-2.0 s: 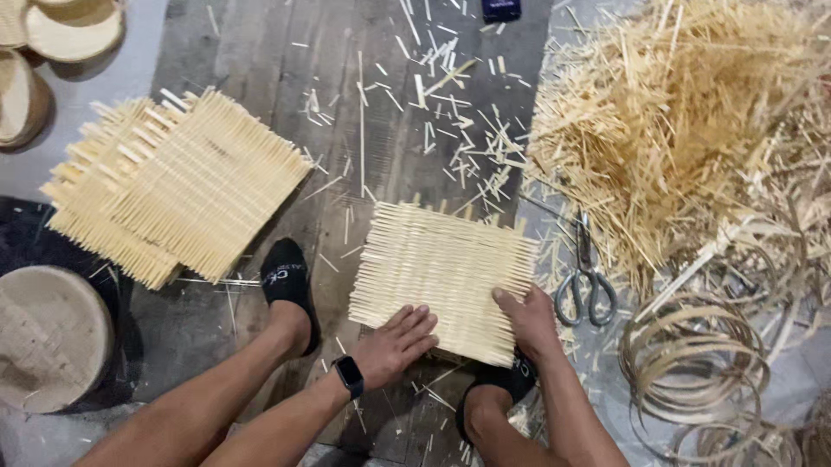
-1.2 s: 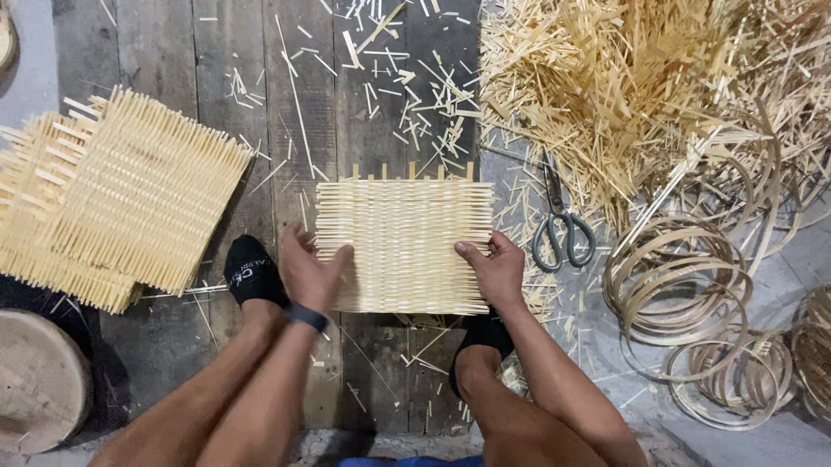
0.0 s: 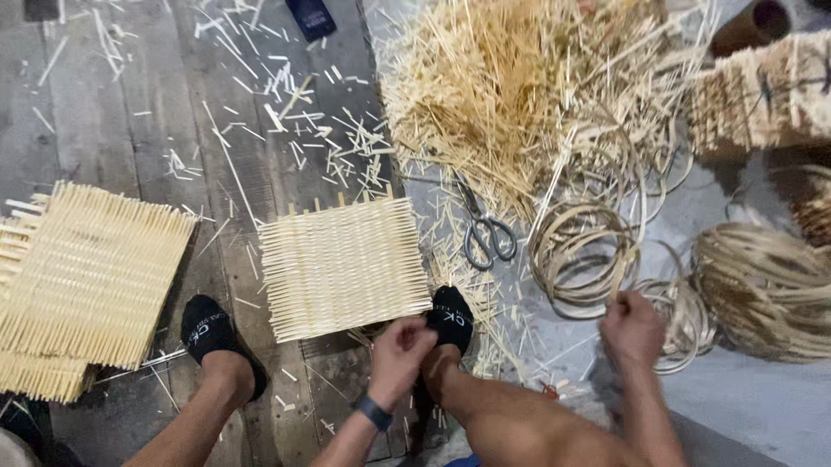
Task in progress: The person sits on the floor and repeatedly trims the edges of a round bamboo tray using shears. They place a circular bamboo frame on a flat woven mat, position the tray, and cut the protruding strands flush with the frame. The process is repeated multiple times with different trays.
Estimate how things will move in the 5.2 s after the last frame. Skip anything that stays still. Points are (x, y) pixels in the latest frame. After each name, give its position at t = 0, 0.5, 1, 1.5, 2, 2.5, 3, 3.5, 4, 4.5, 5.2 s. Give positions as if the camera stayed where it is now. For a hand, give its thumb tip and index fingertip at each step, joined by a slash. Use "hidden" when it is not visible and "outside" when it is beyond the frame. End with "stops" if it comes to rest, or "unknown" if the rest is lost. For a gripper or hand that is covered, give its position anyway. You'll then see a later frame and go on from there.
woven bamboo mat (tray base): (345, 267) (345, 267) (345, 267) (345, 267) (345, 267) (345, 267) (345, 267) (345, 267) (345, 267) (345, 267) (335, 239)
bamboo hoop: (610, 275) (477, 354) (408, 389) (398, 343) (357, 287) (356, 277) (349, 272) (355, 257) (350, 258) (355, 258) (356, 263)
left hand: (434, 331)/(427, 317) (409, 289)/(419, 285) (342, 237)/(371, 301) (330, 247)/(368, 279) (278, 221)/(284, 249) (264, 221)/(269, 244) (252, 234)/(282, 239) (299, 270)/(293, 263) (296, 266)/(290, 261) (303, 268)/(293, 263) (335, 222)/(331, 209)
right hand: (612, 300)/(616, 296) (445, 300)/(445, 278) (357, 315)/(356, 301) (358, 277)/(371, 251) (427, 204)/(404, 227) (432, 200)/(409, 235) (419, 208)/(406, 214) (405, 241)/(407, 222) (404, 245)/(406, 234) (405, 243)/(410, 233) (342, 325)/(346, 265)

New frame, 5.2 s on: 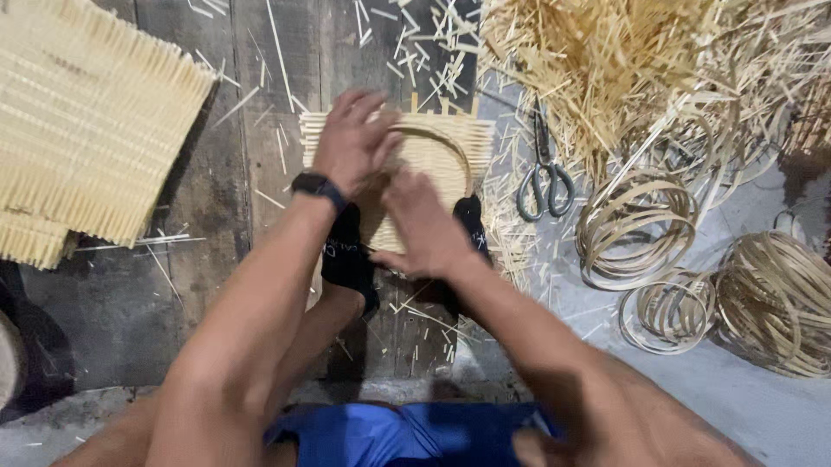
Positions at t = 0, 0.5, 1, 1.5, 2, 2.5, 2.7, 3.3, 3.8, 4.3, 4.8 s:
woven bamboo mat (tray base): (413, 169) (413, 166) (410, 177) (408, 185) (409, 184) (472, 186) (452, 209) (451, 161) (431, 154) (429, 153) (429, 161)
bamboo hoop: (409, 192) (410, 186) (406, 195) (402, 198) (399, 198) (415, 166) (396, 182) (403, 187) (399, 191) (405, 194) (405, 198)
round wooden mold with block base: hidden hidden hidden hidden hidden (410, 154) (396, 171) (407, 187) (403, 185) (413, 193) (415, 200)
metal shears: (543, 169) (543, 169) (543, 169) (543, 169) (543, 169) (543, 169) (544, 170) (534, 191) (464, 215) (471, 188) (484, 186)
left hand: (396, 136)/(394, 118) (401, 119)/(403, 120) (400, 125)/(401, 127) (404, 121)/(396, 127) (380, 117)/(368, 140) (394, 188)/(400, 187) (366, 240)/(381, 216) (418, 224)/(420, 150) (419, 226)/(405, 157) (446, 194)/(393, 156) (443, 219)/(414, 163)
right hand: (377, 254)/(392, 188) (371, 255)/(372, 208) (418, 131)/(414, 123) (439, 134)/(436, 165) (434, 130)/(433, 161) (603, 176)/(609, 196) (527, 206)/(535, 199) (514, 218)/(520, 214) (444, 227)/(456, 247) (486, 209)/(508, 196) (497, 195)/(508, 187)

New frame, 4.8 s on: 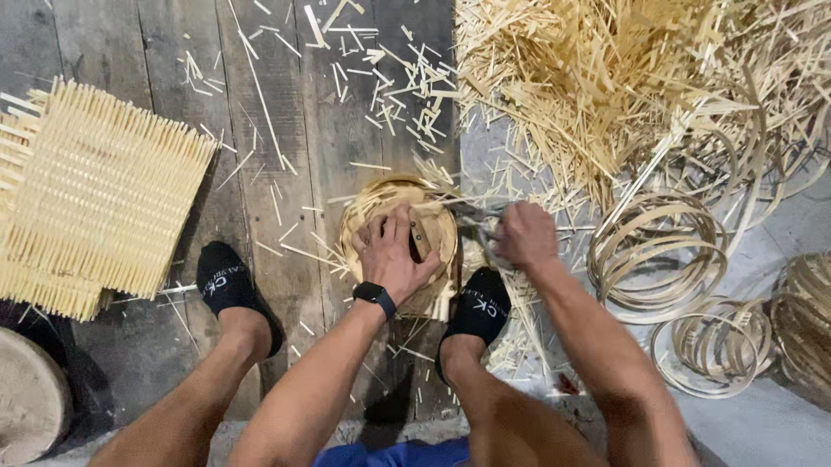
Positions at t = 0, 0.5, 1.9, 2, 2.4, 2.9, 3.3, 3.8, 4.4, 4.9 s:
woven bamboo mat (tray base): (396, 208) (406, 216) (413, 227) (412, 226) (409, 230) (399, 224) stops
round wooden mold with block base: (408, 239) (411, 246) (406, 256) (406, 252) (411, 247) (399, 247) stops
metal shears: (483, 218) (490, 222) (469, 220) (472, 219) (464, 217) (469, 223) (467, 219) (473, 217) (472, 215) (526, 194)
left hand: (437, 256)/(404, 203) (429, 280)/(424, 220) (415, 290)/(424, 223) (433, 281)/(408, 209) (416, 282)/(417, 220) (418, 291)/(420, 223) (429, 267)/(401, 214) (413, 287)/(419, 234) (414, 282)/(426, 269) (424, 260)/(420, 239)
right hand: (500, 226)/(511, 217) (502, 231)/(517, 219) (497, 228)/(502, 214) (505, 230)/(511, 218) (502, 235)/(509, 227) (490, 232)/(501, 218) (486, 229)/(497, 211) (500, 227)/(504, 213) (500, 231)/(511, 216) (522, 211)/(540, 199)

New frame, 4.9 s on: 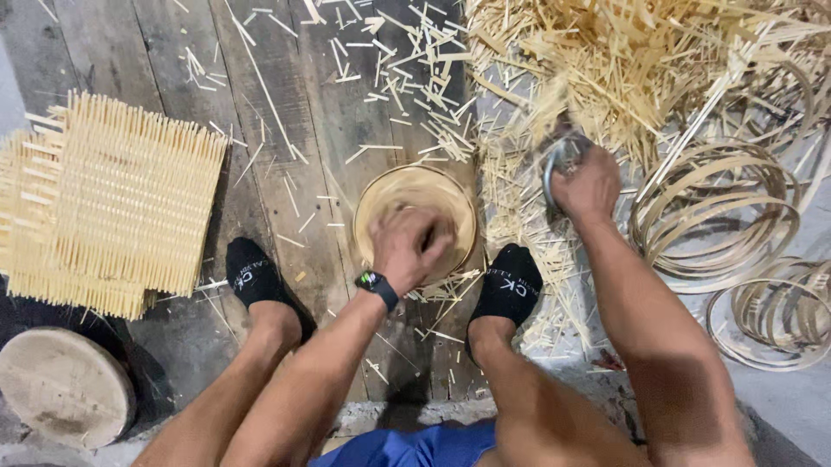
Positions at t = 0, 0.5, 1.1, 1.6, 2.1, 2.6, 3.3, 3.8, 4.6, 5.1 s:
woven bamboo mat (tray base): (415, 205) (435, 216) (429, 211) (426, 211) (426, 192) (428, 216) (409, 210) (413, 234) outside outside
bamboo hoop: (415, 224) (432, 234) (429, 231) (427, 231) (425, 211) (428, 216) (409, 210) (413, 234) outside outside
round wooden mold with block base: (415, 228) (429, 243) (429, 243) (427, 233) (425, 212) (450, 237) (452, 228) (529, 203) (417, 188) (408, 195)
metal shears: (558, 156) (591, 152) stops
square woven bamboo mat: (138, 193) (138, 193) (138, 193) (138, 193) (138, 193) (138, 193) (138, 193) (138, 193) (138, 193) (123, 179)
left hand: (447, 238)/(441, 216) (429, 168)/(417, 164) (379, 166)/(376, 163) (377, 215)/(370, 216) (402, 244)/(414, 240) (418, 242)/(405, 209) (367, 188)/(370, 187) (379, 250)/(382, 244) (353, 175)/(355, 172) (205, 204)/(177, 186)
right hand: (554, 175)/(575, 160) (474, 213)/(481, 209) (476, 218)/(483, 216) (479, 224)/(483, 225) (470, 234)/(470, 240) (437, 255)/(466, 194) (466, 260)/(474, 195) (566, 227)/(562, 177) (470, 189)/(454, 185) (486, 205)/(473, 209)

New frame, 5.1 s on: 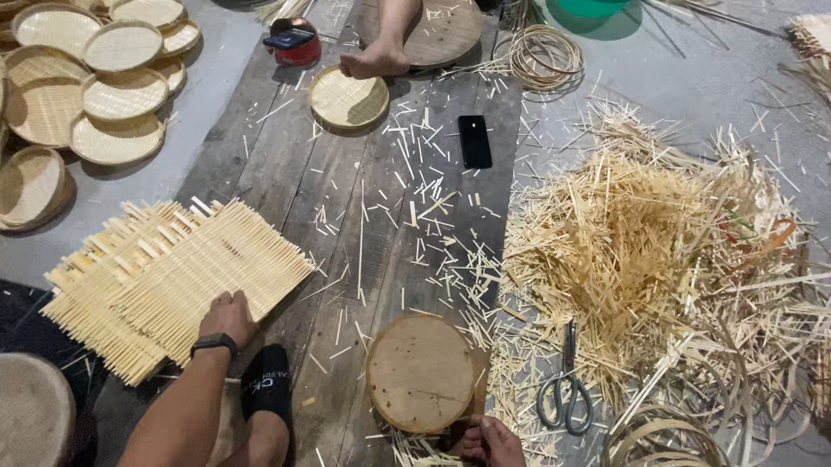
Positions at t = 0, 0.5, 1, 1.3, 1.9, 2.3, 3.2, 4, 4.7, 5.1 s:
square woven bamboo mat: (214, 279) (350, 283) (412, 380) (414, 382) (416, 386) (388, 387) (425, 409) stops
bamboo hoop: hidden hidden hidden hidden hidden hidden (680, 456) (236, 417) (302, 356) (288, 379)
left hand: (253, 321)/(240, 298) (325, 364)/(339, 334) (368, 362)/(336, 344) (370, 370)/(347, 361) (367, 377)/(353, 373) (336, 387)/(324, 377) (486, 405)/(492, 379) (487, 389)/outside (309, 396)/(303, 350) (281, 355)/(271, 344)
right hand: (480, 408)/(465, 408) (508, 394)/(480, 392) (468, 396)/(471, 383) (470, 399)/(474, 386) (473, 404)/(477, 390) (505, 433)/(516, 421) outside outside (676, 402)/(678, 405) (684, 417)/(694, 410)

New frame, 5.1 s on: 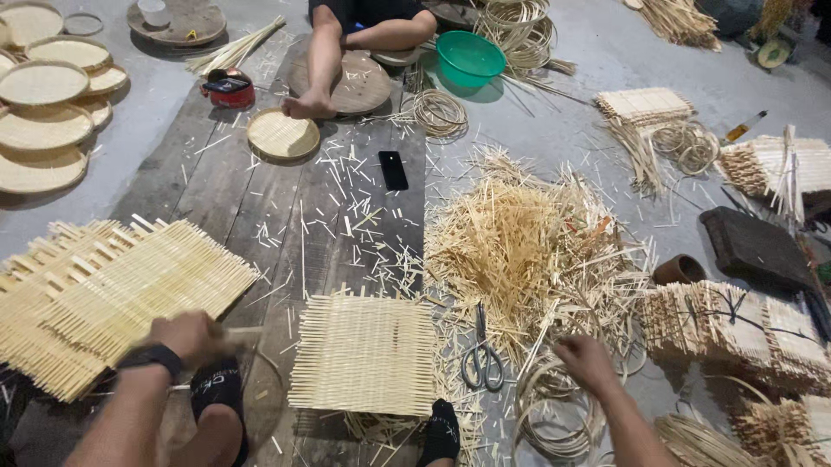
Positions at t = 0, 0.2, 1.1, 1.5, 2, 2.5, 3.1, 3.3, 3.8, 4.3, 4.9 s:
bamboo hoop: (234, 376) (227, 297) (373, 305) (375, 393) (380, 417) (359, 429) (389, 370) (388, 362) (385, 358) (386, 345) (372, 353)
left hand: (230, 347)/(217, 342) (220, 251)/(214, 259) (288, 288)/(297, 309) (317, 307)/(342, 313) (364, 314)/(364, 364) (355, 334)/(359, 382) (341, 303)/(344, 324) (340, 296)/(334, 317) (324, 295)/(324, 320) (317, 298)/(323, 321) (320, 339)/(316, 337)
right hand: (553, 348)/(560, 345) (495, 325)/(496, 321) (462, 296)/(437, 302) (421, 323)/(410, 307) (373, 361)/(385, 360) (363, 384)/(373, 375) (451, 313)/(432, 325) (454, 308)/(436, 330) (460, 311)/(450, 337) (464, 315)/(447, 338) (418, 346)/(421, 340)

